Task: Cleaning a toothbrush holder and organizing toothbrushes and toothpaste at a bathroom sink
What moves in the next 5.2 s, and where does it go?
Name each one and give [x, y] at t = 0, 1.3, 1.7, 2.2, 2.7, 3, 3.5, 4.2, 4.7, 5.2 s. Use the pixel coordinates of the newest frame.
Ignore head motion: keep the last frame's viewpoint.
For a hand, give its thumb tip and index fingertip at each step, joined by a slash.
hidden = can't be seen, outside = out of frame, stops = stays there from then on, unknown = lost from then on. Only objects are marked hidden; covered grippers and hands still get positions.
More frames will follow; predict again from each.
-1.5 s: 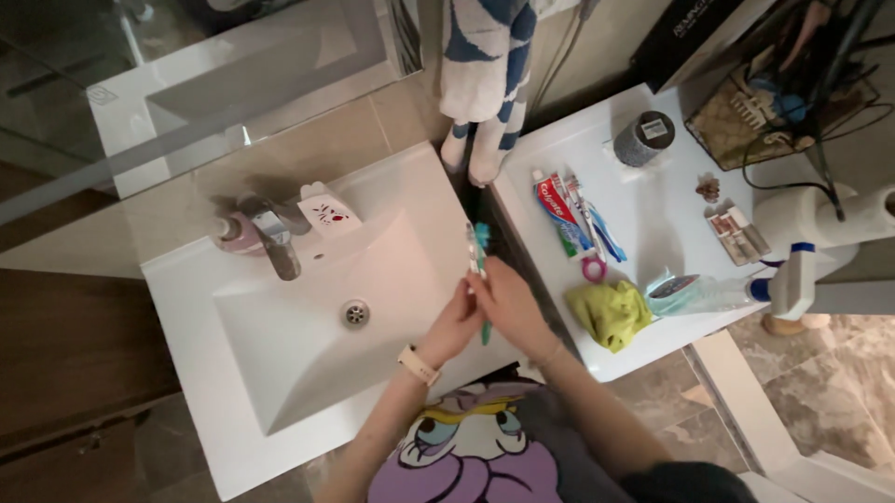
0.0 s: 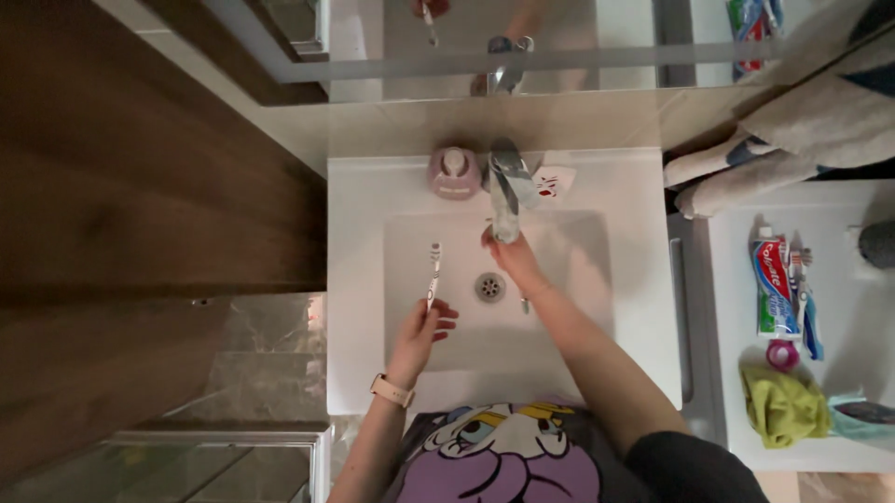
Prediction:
bunch of teal and white toothbrushes: [434, 279] [481, 274] [483, 281] [487, 270] [480, 281] [464, 256] [444, 272] [469, 290] [500, 273] [473, 287]
left hand: [432, 309]/[445, 307] [503, 299]/[499, 284] [496, 235]/[487, 237] [485, 227]/[493, 230] [479, 244]/[487, 247] [468, 238]/[476, 247] [443, 277]/[446, 274] [484, 285]/[485, 287] [523, 273]/[523, 278] [481, 261]/[486, 267]
right hand: [489, 220]/[483, 230] [489, 226]/[482, 235] [472, 223]/[479, 224] [483, 227]/[488, 218] [485, 219]/[476, 227] [480, 226]/[487, 211] [488, 307]/[494, 275] [783, 270]/[787, 272] [746, 265]/[747, 267] [487, 245]/[499, 237]

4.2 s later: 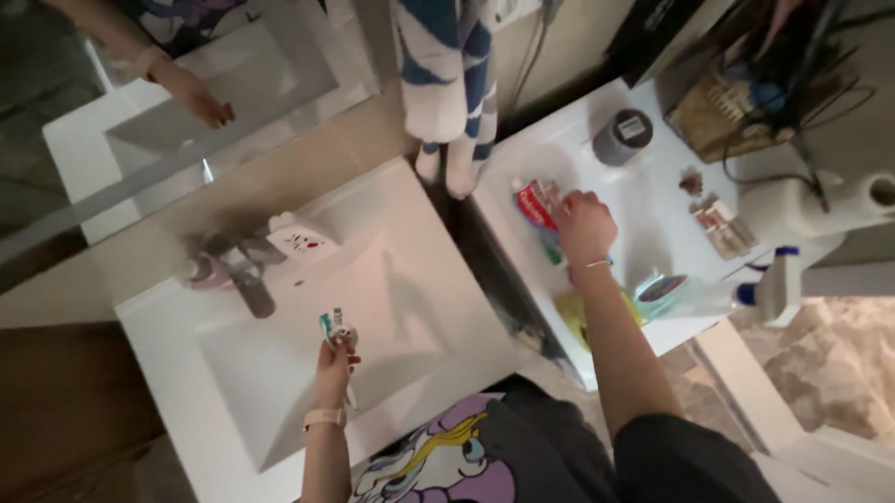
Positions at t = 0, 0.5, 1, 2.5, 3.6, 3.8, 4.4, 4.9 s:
bunch of teal and white toothbrushes: [338, 349] [343, 325] [326, 350] [328, 366] [323, 370] [336, 355] [315, 361] [306, 345]
bunch of red, purple and blue toothbrushes: [554, 200] [554, 200] [554, 200] [554, 200] [591, 189] [473, 258] [298, 363] [273, 349]
left hand: [340, 341]/[345, 341] [351, 319]/[359, 321] [316, 326]/[328, 327] [337, 352]/[324, 348] [329, 355]/[323, 352] [339, 346]/[339, 340] [336, 349]/[334, 345] [324, 341]/[306, 326]
right hand: [554, 208]/[561, 207] [502, 227]/[512, 225] [306, 313]/[322, 297] [476, 231]/[476, 221] [591, 184]/[600, 189] [500, 221]/[489, 245] [298, 333]/[320, 311] [286, 314]/[291, 311]

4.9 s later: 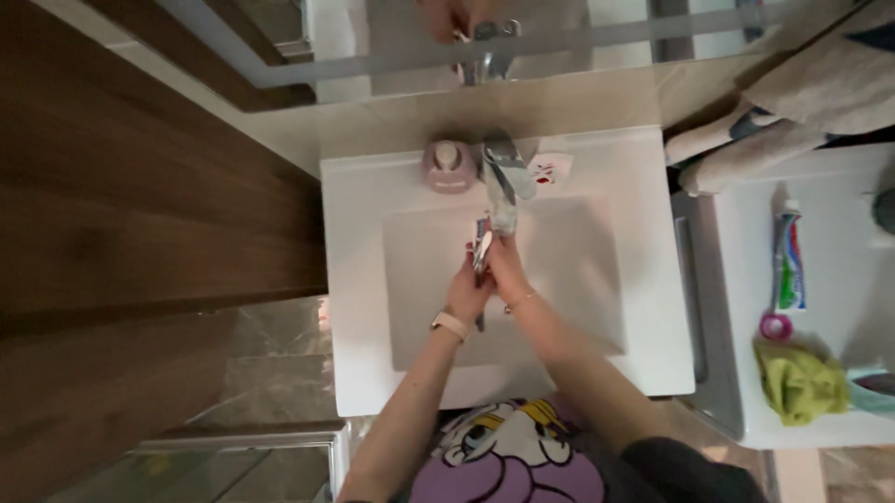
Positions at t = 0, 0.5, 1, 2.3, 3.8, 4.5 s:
bunch of red, purple and blue toothbrushes: [485, 265] hidden hidden [479, 268] [487, 260] [489, 285]
chrome faucet handle: [506, 166] [506, 166] [506, 166] [506, 166] [501, 149] [499, 164]
left hand: [500, 276]/[479, 254] [507, 282]/[505, 277] [503, 273]/[497, 274] [483, 257]/[477, 269] [491, 265]/[487, 265] [489, 276]/[473, 268]
right hand: [481, 235]/[480, 234] [481, 209]/[482, 235] [487, 219]/[487, 230] [514, 226]/[515, 233] [491, 155]/[523, 131] [499, 233]/[484, 236]

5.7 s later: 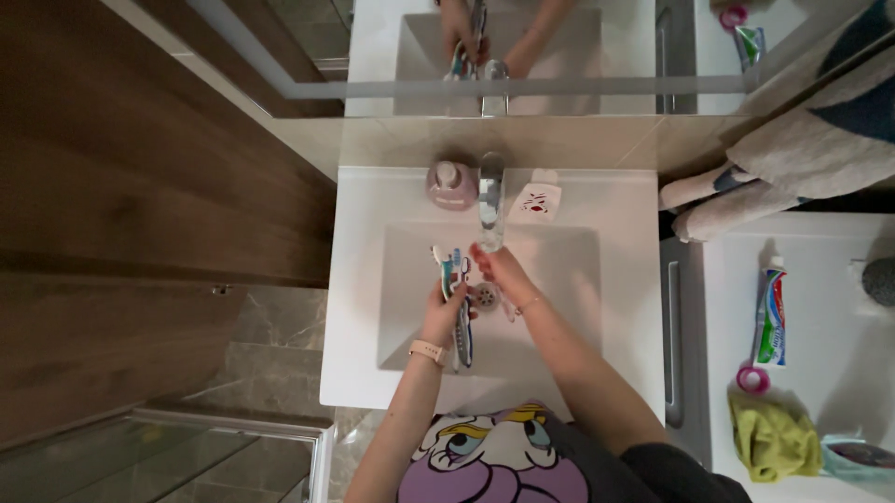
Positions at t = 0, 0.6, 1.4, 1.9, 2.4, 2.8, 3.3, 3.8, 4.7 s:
bunch of teal and white toothbrushes: [456, 303] [466, 301] [470, 302] [457, 318] [461, 284] [476, 293] [474, 293] [491, 292] [494, 291]
bunch of red, purple and blue toothbrushes: [492, 284] [484, 304] [481, 293] [499, 281] [504, 297] [495, 302] [487, 289] [505, 293] [510, 291]
left hand: [462, 283]/[459, 279] [481, 284]/[475, 286] [482, 290]/[479, 285] [469, 296]/[463, 292] [479, 258]/[480, 259] [490, 273]/[489, 274] [476, 272]/[480, 275] [494, 264]/[489, 273] [488, 267]/[488, 266]
right hand: [478, 242]/[476, 259] [487, 243]/[483, 255] [461, 235]/[457, 253] [473, 240]/[478, 252] [471, 253]/[484, 251] [483, 258]/[489, 257] [473, 289]/[484, 283] [475, 315]/[491, 289] [483, 304]/[491, 294]

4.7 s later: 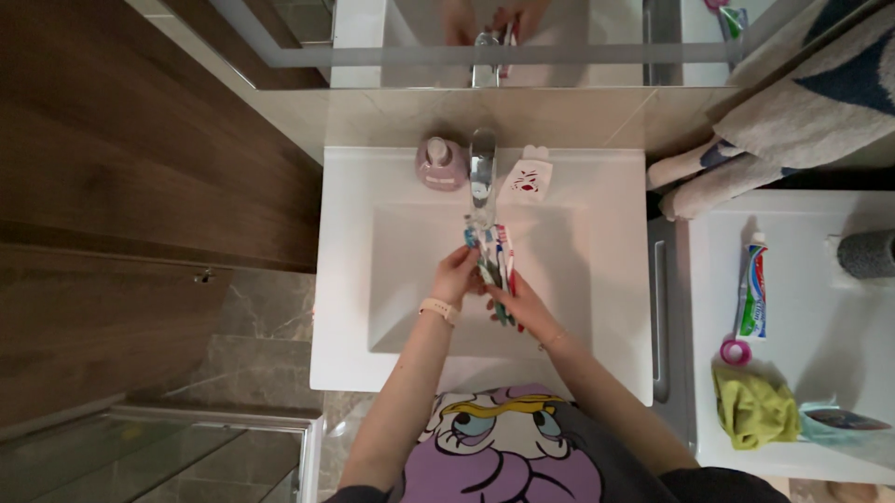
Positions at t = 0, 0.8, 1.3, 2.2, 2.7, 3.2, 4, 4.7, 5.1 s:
bunch of teal and white toothbrushes: [488, 274] [430, 277] [428, 279] [428, 283] [466, 294] [428, 293] [454, 294] [442, 295] [451, 296]
bunch of red, purple and blue toothbrushes: [505, 272] [499, 257] [505, 255] [496, 244] [481, 278] [495, 277] [490, 288] [505, 276] [509, 279]
left hand: [481, 251]/[480, 250] [439, 265]/[431, 266] [434, 269]/[427, 270] [437, 272]/[431, 274] [484, 280]/[479, 285] [439, 279]/[437, 281] [466, 278]/[465, 279] [452, 278]/[459, 275] [463, 280]/[464, 281]
right hand: [479, 286]/[486, 276] [503, 266]/[505, 257] [515, 267]/[512, 256] [500, 251]/[502, 243] [477, 276]/[484, 280] [494, 263]/[485, 272] [473, 285]/[475, 288] [485, 267]/[492, 283] [497, 270]/[499, 283]

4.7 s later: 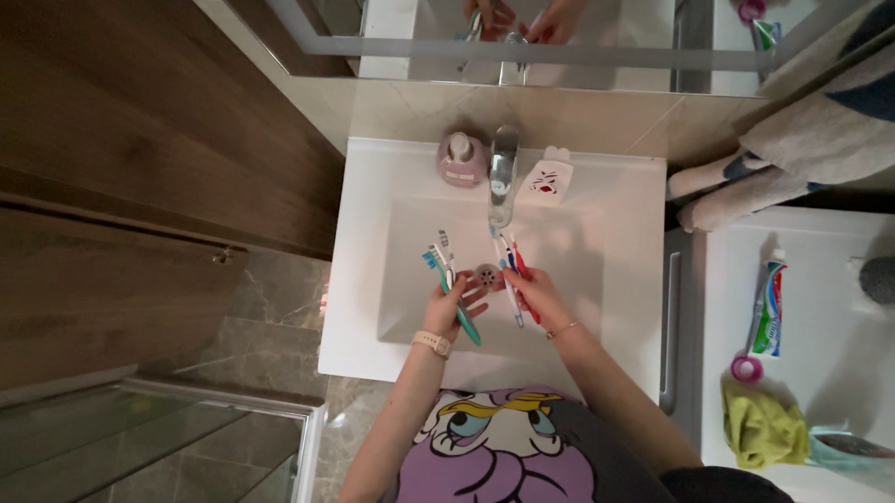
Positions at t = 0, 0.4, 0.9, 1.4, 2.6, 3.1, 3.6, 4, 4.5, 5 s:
bunch of teal and white toothbrushes: [452, 292] [461, 294] [469, 282] [474, 278] [489, 276] [491, 278] [496, 289] [505, 286] [496, 281] [465, 254]
bunch of red, purple and blue toothbrushes: [516, 277] [520, 281] [525, 281] [520, 283] [500, 279] [500, 276] [503, 287] [511, 282] [502, 276] [471, 252]
left hand: [463, 276]/[470, 273] [473, 278]/[475, 280] [486, 271]/[478, 269] [486, 273]/[474, 272] [491, 264]/[489, 264] [512, 258]/[507, 257] [489, 226]/[491, 230] [499, 228]/[491, 220] [483, 222]/[498, 239] [454, 213]/[452, 224]
right hand: [497, 267]/[502, 284] [508, 270]/[510, 284] [518, 269]/[509, 282] [511, 272]/[504, 285] [494, 289]/[507, 270] [479, 309]/[499, 278] [486, 313]/[497, 298] [495, 307]/[512, 290] [485, 295]/[492, 291] [525, 255]/[501, 257]

